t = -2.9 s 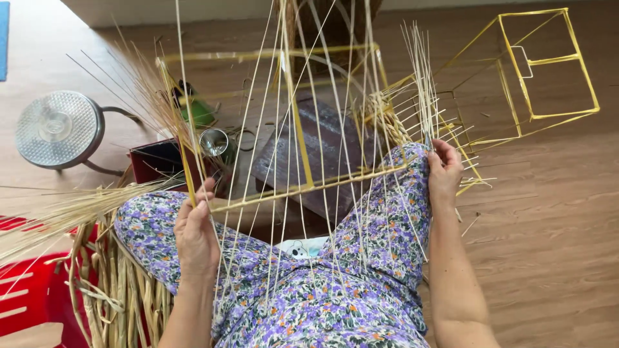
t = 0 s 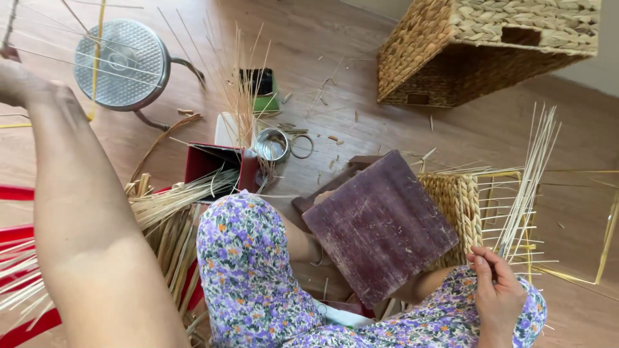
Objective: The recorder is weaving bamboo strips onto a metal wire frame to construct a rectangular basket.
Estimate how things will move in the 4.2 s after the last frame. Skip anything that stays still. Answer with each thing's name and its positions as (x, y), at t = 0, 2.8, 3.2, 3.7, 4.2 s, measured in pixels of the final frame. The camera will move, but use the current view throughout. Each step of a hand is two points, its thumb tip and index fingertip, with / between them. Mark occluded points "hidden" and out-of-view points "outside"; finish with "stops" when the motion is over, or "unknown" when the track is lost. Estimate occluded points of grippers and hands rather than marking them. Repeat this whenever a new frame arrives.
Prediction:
yellow wire frame strung with bamboo strips: (63, 63) (187, 239) stops
bare yellow wire basket frame: (575, 222) hidden (492, 261) (413, 224) (396, 213)
left hand: (3, 45)/(17, 37) (394, 316)/(411, 311) outside outside/(298, 346) (256, 323)/(272, 310)

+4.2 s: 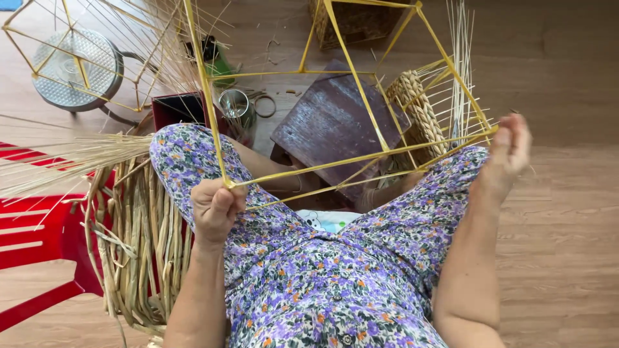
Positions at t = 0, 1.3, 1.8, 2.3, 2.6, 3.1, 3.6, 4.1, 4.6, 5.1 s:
bare yellow wire basket frame: (329, 87) (347, 93) (372, 92) (341, 93) stops
tan dried water hyacinth strand: hidden hidden hidden (132, 224) (130, 225) (19, 259) (174, 219) (320, 170) (313, 154) (313, 152)
left hand: (219, 193)/(242, 199) (226, 172)/(243, 160) (147, 202)/(142, 189) (168, 214)/(159, 216) (157, 214)/(153, 216) (35, 258)/(46, 242) (176, 220)/(175, 208) (304, 192)/(296, 179) (304, 175)/(296, 168) (303, 172)/(296, 169)
right hand: (506, 126)/(507, 117) (476, 147)/(475, 129) (515, 153)/(511, 143) (398, 342)/(391, 333) outside/(404, 336) (400, 317)/(404, 336) (320, 196)/(306, 168) (325, 168)/(321, 161) (318, 169)/(315, 165) (313, 168)/(310, 165)

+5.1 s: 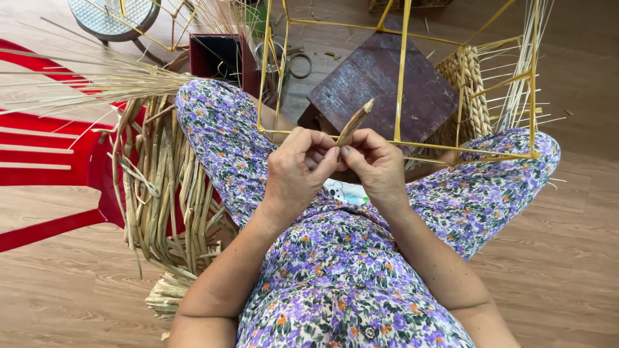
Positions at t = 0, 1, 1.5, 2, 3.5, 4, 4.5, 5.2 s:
tan dried water hyacinth strand: (348, 130) (348, 138) (346, 140) (343, 143) hidden hidden hidden (299, 139)

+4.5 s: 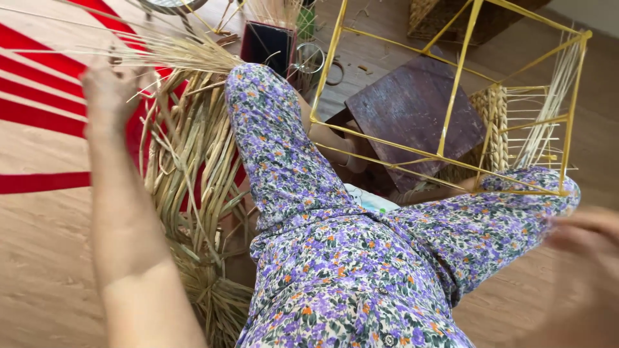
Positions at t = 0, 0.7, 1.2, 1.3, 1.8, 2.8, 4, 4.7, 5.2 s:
bare yellow wire basket frame: (450, 87) (450, 87) (450, 87) (450, 87) (450, 87) (452, 93) (456, 81) (442, 76) (445, 73)
tan dried water hyacinth strand: hidden (327, 137) (323, 147) (322, 147) (316, 168) (393, 107) (332, 63) (325, 31) (330, 30)
left hand: (136, 66)/(119, 63) (297, 117)/(302, 107) (290, 127)/(293, 119) (288, 125)/(292, 118) (304, 142)/(308, 135) (320, 141)/(319, 130) (315, 129)/(316, 135) (290, 133)/(292, 128) (289, 130)/(292, 127)
right hand: (513, 218)/(507, 208) (327, 139)/(322, 137) (343, 161)/(336, 159) (343, 162)/(336, 159) (320, 200)/(321, 191) (342, 173)/(342, 148) (358, 155)/(358, 152) (544, 179)/(544, 176) (529, 181)/(527, 178)

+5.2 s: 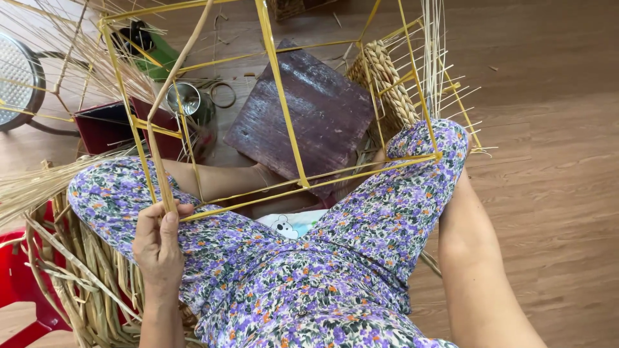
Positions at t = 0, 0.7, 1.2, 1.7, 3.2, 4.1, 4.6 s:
bare yellow wire basket frame: (280, 97) (273, 97) (276, 97) (283, 95) (262, 98) stops
tan dried water hyacinth strand: (160, 99) (152, 100) (153, 106) (159, 103) (142, 101) (145, 94) (142, 94)
dark metal scissors: hidden hidden hidden hidden (429, 107) (460, 166) (469, 143)
left hand: (170, 213)/(174, 205) (165, 214)/(170, 206) (169, 215)/(173, 205) (174, 214)/(178, 206) (156, 220)/(160, 215) stops
right hand: (453, 124)/(449, 121) (460, 126)/(459, 125) (567, 195)/(570, 194) unknown

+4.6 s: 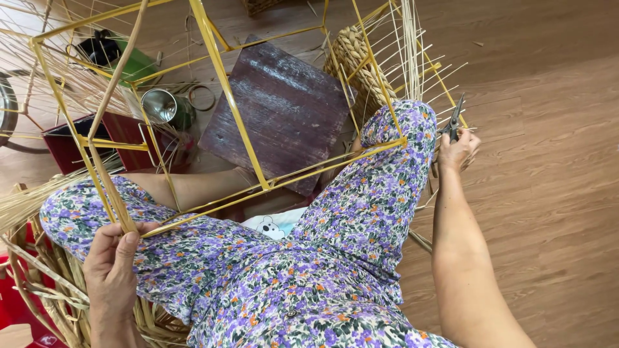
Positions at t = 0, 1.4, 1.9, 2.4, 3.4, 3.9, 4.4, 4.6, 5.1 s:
bare yellow wire basket frame: (227, 97) (234, 95) (241, 106) (228, 122) (217, 129) (229, 126) (238, 124) (229, 127) (239, 119)
tan dried water hyacinth strand: (103, 108) (105, 119) (122, 146) (118, 164) (124, 174) (130, 172) (158, 147) (199, 163) (243, 256)
thin pale bamboo strip: hidden (515, 143) hidden hidden (160, 213) (162, 208) (167, 212) (157, 212) (163, 202)
left hand: (131, 234)/(134, 227) (140, 230)/(144, 222) (151, 217)/(151, 210) (155, 215)/(153, 215) (151, 210)/(137, 200) (152, 214)/(144, 196) (163, 221)/(169, 214) (172, 232)/(165, 222) (176, 228)/(169, 218)
right hand: (445, 133)/(458, 128) (567, 94)/(573, 85) unknown

